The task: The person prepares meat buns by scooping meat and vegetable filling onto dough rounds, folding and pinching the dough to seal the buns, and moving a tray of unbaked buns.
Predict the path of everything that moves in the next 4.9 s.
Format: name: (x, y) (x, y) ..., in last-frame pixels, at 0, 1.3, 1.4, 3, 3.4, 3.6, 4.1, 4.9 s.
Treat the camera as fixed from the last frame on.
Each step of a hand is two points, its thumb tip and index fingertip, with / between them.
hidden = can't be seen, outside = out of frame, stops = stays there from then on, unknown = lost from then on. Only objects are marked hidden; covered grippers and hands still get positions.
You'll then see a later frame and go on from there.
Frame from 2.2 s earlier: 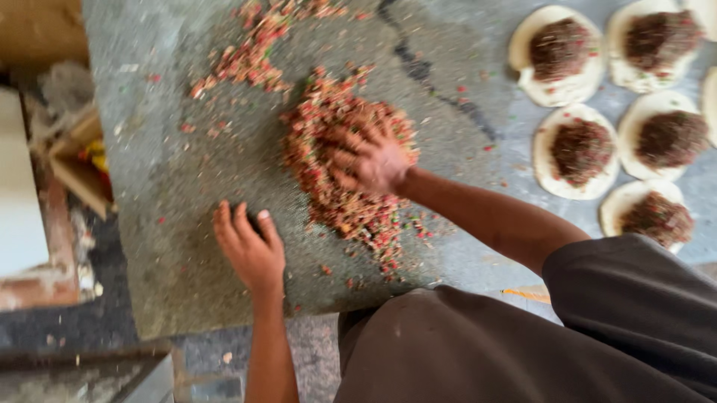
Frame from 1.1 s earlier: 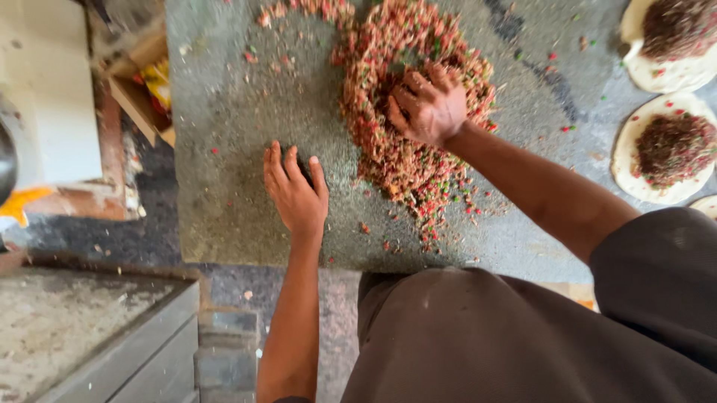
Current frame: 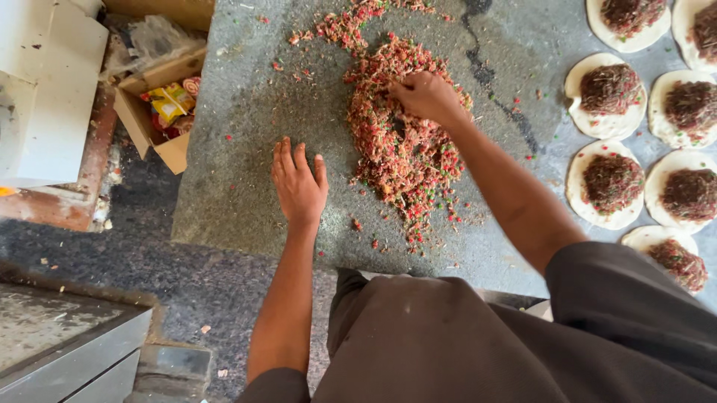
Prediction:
pile of chopped red and green filling: (406, 132) (410, 116) (411, 114) (391, 100) stops
handful of reddish-brown filling: hidden (429, 146) (430, 143) outside outside outside outside outside
right hand: (397, 83)/(407, 94) (404, 153)/(413, 129) (404, 152)/(409, 133) outside outside outside outside outside

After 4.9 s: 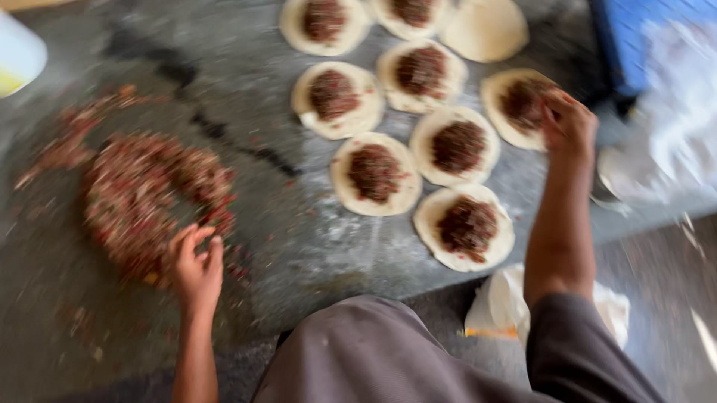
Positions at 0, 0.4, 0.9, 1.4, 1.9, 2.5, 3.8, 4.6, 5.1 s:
pile of chopped red and green filling: (148, 199) (148, 199) (170, 204) (219, 198) (168, 208) (173, 210) (168, 199) (147, 211) (137, 209)
left hand: (212, 237)/(206, 228) (86, 285)/(73, 283) (63, 278)/(37, 277) (64, 270)/(33, 270) (58, 273)/(38, 273) (59, 283)/(42, 277) stops
right hand: (548, 93)/(549, 88) (290, 121)/(281, 118) (168, 201)/(176, 171) (94, 97)/(110, 80) (79, 266)/(82, 239) (105, 218)/(102, 191) (173, 205)/(174, 186) (140, 235)/(161, 196) (144, 219)/(148, 212)

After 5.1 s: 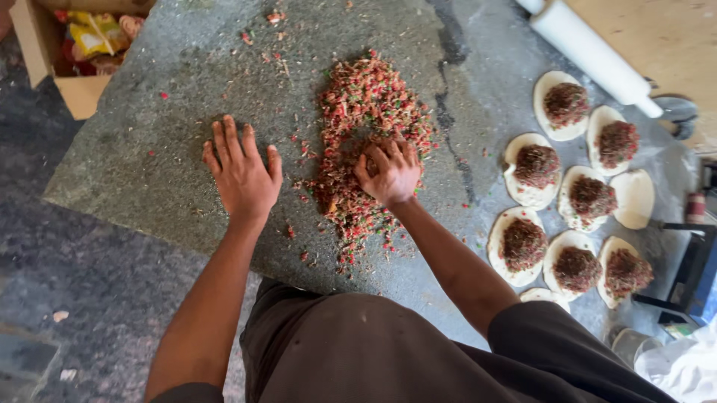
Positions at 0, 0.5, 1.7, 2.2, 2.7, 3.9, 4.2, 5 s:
pile of chopped red and green filling: (367, 140) (371, 145) (373, 137) (369, 144) (371, 134) (365, 120) stops
handful of reddish-brown filling: hidden hidden hidden hidden (377, 143) (624, 228) (666, 203) (644, 197)
right hand: (367, 153)/(371, 149) (357, 162)/(373, 146) (356, 167)/(361, 158) (371, 150)/(382, 145) (364, 148)/(371, 144) (650, 220)/(637, 209) (693, 198)/(676, 190) (562, 164)/(574, 153)

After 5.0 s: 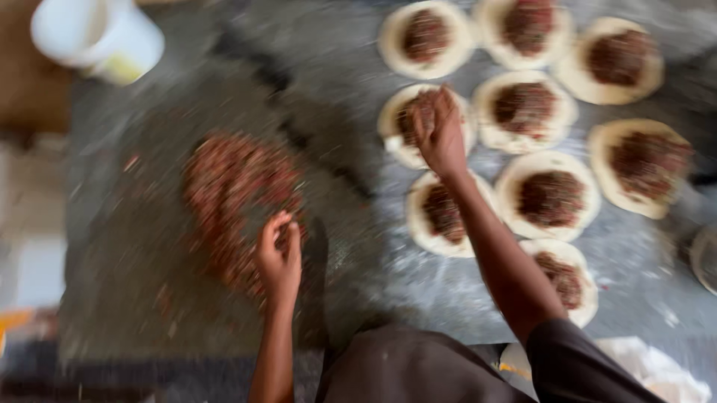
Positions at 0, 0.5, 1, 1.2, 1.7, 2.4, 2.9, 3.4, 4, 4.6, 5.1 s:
pile of chopped red and green filling: (237, 204) (243, 181) (241, 192) (235, 178) (235, 178) (235, 178) (235, 178) (249, 181) (244, 181) (258, 181) (258, 181)
handful of reddish-brown filling: (617, 57) (617, 57) (617, 57) (617, 57) (617, 57) (626, 40) (637, 52) stops
left hand: (293, 227)/(288, 216) (173, 334)/(176, 326) (158, 285)/(159, 281) (207, 253)/(209, 247) (437, 166)/(437, 160) (648, 45)/(630, 29) (308, 108)/(308, 110) (149, 300)/(173, 283) (134, 290)/(142, 281) (419, 187)/(424, 171) (497, 181)/(501, 163)
right hand: (415, 117)/(427, 95) (221, 283)/(231, 246) (244, 218)/(244, 238) (326, 213)/(322, 225) (676, 114)/(667, 105) (638, 42)/(640, 35) (564, 46)/(576, 25) (239, 274)/(247, 235) (238, 248)/(243, 242) (525, 206)/(510, 209) (485, 188)/(495, 168)

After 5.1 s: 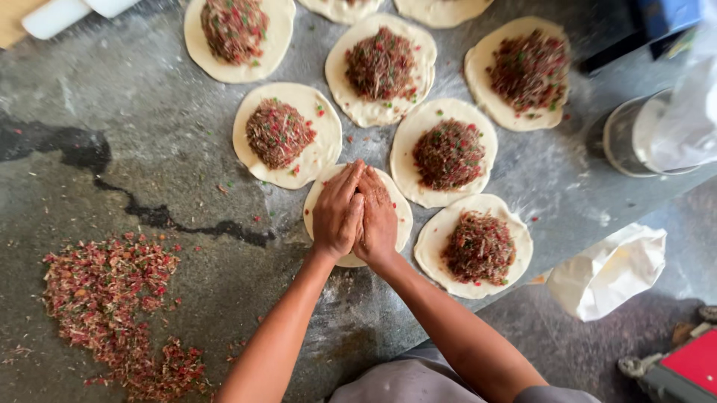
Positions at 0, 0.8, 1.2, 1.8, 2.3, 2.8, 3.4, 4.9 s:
pile of chopped red and green filling: (112, 305) (119, 323) (126, 300) (125, 291) stops
left hand: (357, 195)/(359, 164) outside outside (209, 380)/(197, 336) (360, 142)/(349, 118) (377, 26)/(379, 21) (166, 299)/(178, 262) (145, 379)/(150, 360)
right hand: (354, 202)/(357, 172) (171, 394)/(163, 356) (168, 396)/(181, 378) (286, 277)/(286, 296) (489, 66)/(468, 77) (390, 29)/(390, 32) (308, 63)/outside (228, 259)/(243, 290)

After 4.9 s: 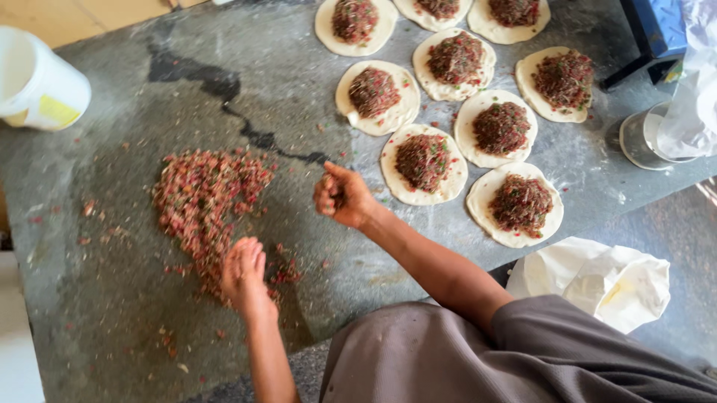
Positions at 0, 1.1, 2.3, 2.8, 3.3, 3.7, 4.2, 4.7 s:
left hand: (245, 246)/(246, 238) (288, 75)/(299, 68) (113, 244)/(134, 222) (183, 269)/(162, 270) (198, 269)/(174, 273) (198, 267)/(171, 273) (195, 270)/(167, 275) (107, 359)/(115, 335)
right hand: (328, 165)/(337, 189) (437, 29)/(424, 31) (236, 251)/(237, 214) (308, 189)/(325, 150) (282, 120)/(290, 90) (266, 129)/(274, 104) (316, 190)/(321, 163) (316, 331)/(298, 276)

